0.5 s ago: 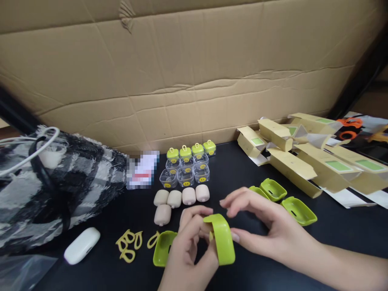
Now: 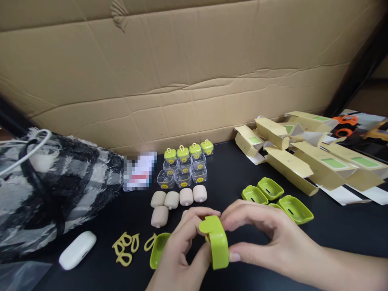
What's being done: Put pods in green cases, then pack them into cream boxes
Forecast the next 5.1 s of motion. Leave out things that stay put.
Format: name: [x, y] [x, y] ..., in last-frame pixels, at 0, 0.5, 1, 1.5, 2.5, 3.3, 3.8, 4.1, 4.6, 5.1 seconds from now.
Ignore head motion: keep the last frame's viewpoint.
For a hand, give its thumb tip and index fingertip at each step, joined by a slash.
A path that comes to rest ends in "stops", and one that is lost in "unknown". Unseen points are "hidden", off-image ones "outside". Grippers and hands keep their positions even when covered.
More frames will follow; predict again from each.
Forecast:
green case lid: [216, 241] [227, 249] [228, 251] [232, 260] [234, 275] [238, 290] [224, 251] [215, 263] [217, 268] [217, 267]
pale pink pod: [186, 214] [186, 214] [186, 214] [186, 214] [186, 214] [195, 229] [220, 234] [215, 261] [218, 265] [226, 271]
left hand: [219, 238]/[222, 240] [227, 247]/[230, 241] [223, 246]/[239, 249] [222, 253]/[229, 260] outside/[226, 257] outside/[229, 277] [218, 253]/[224, 241] [203, 242]/[225, 257] [208, 253]/[221, 272] [215, 262]/[221, 258]
right hand: [226, 257]/[223, 239] [233, 262]/[221, 232] [230, 258]/[224, 235] [236, 282]/[224, 238] [236, 256]/[243, 252] [206, 229]/[197, 231] [234, 242]/[223, 216] [231, 272]/[210, 253] [226, 279]/[201, 253] [226, 285]/[217, 276]

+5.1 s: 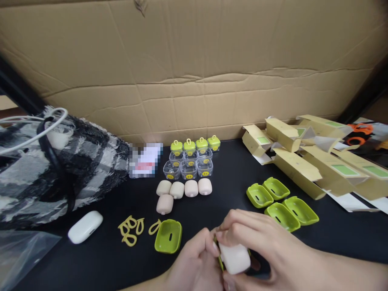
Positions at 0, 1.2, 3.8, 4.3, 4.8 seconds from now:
green case lid: [221, 254] [219, 245] [177, 155] stops
pale pink pod: [234, 256] [224, 256] hidden hidden hidden
yellow hanging loop: [155, 227] [155, 227] [155, 227] [155, 227] [145, 223]
left hand: [220, 249]/[225, 247] [253, 264]/[236, 246] outside/[248, 285] [142, 225]/[146, 227] [141, 225]/[137, 227]
right hand: [229, 271]/[222, 261] [237, 259]/[240, 269] [247, 197]/[247, 203] [258, 199]/[243, 182] [267, 202]/[248, 188]

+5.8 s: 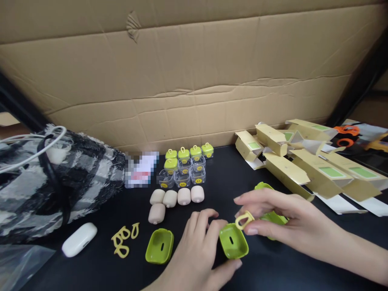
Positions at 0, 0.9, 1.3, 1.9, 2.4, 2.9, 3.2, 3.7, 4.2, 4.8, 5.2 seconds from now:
green case lid: [233, 242] [233, 236] [239, 241] [233, 233] [235, 235] [238, 241] [225, 234] [229, 252] [224, 246] [238, 261] [226, 247]
pale pink pod: [198, 194] [198, 194] [198, 194] [198, 194] [198, 194] [198, 194] [198, 194] [198, 194] [198, 194] [198, 195] [227, 189]
yellow hanging loop: [244, 219] [234, 231] hidden hidden hidden hidden hidden hidden hidden [232, 254] [224, 245]
left hand: [235, 262]/[230, 228] [243, 255]/[232, 213] [245, 259]/[238, 215] [237, 247]/[229, 212] [240, 248]/[233, 212] [243, 254]/[241, 225] [233, 237]/[227, 225] [235, 248]/[229, 239] [232, 234]/[226, 233] [222, 247]/[235, 230] [214, 231]/[231, 226]
right hand: [243, 227]/[236, 212] [244, 233]/[236, 238] [242, 245]/[235, 238] [233, 233]/[231, 225] [231, 231]/[232, 228] [241, 230]/[242, 233] [237, 229]/[223, 213] [240, 254]/[227, 242] [234, 247]/[219, 222] [193, 215]/[195, 199] [232, 189]/[216, 183]

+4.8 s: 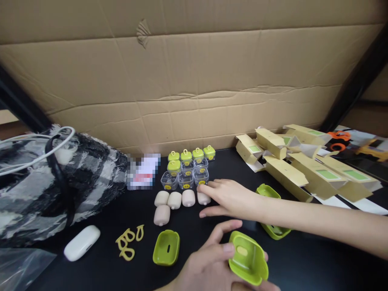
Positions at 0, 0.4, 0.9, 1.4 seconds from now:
green case lid: [248, 258] [234, 246] [226, 245] [226, 252]
pale pink pod: [203, 196] [233, 189] [236, 241] [235, 249]
yellow hanging loop: [242, 251] [231, 244] hidden hidden
left hand: [232, 245]/[242, 229] [221, 230]/[238, 226] [222, 228]/[236, 244] [224, 236]/[235, 247]
right hand: [199, 216]/[200, 200] [238, 190]/[222, 184] [239, 254]/[222, 230] [241, 254]/[219, 239]

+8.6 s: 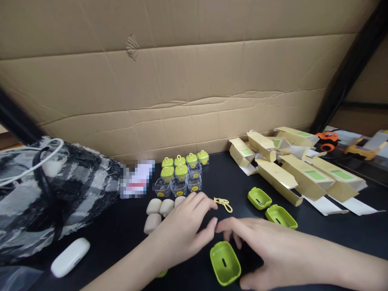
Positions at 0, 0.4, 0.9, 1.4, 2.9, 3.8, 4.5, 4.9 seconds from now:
green case lid: [225, 263] [226, 266] [213, 230] [214, 233] [218, 239] [225, 253] [218, 257] [205, 255]
pale pink pod: [180, 200] [180, 200] [180, 200] [180, 200] [180, 200] [180, 200] [194, 202] [214, 249]
yellow hanging loop: hidden hidden [216, 202] [214, 229] hidden hidden [215, 254] hidden
left hand: [211, 220]/[217, 215] outside/[226, 248] [211, 237]/[208, 207] [217, 238]/[219, 222] [219, 248]/[218, 221] [217, 252]/[216, 224] [211, 255]/[223, 236] [203, 232]/[224, 243]
right hand: [259, 283]/[222, 242] [210, 212]/[207, 206] [215, 209]/[211, 208] [217, 233]/[218, 229] [217, 232]/[224, 226] [217, 227]/[206, 226] [196, 213]/[188, 202] [220, 267]/[201, 247]

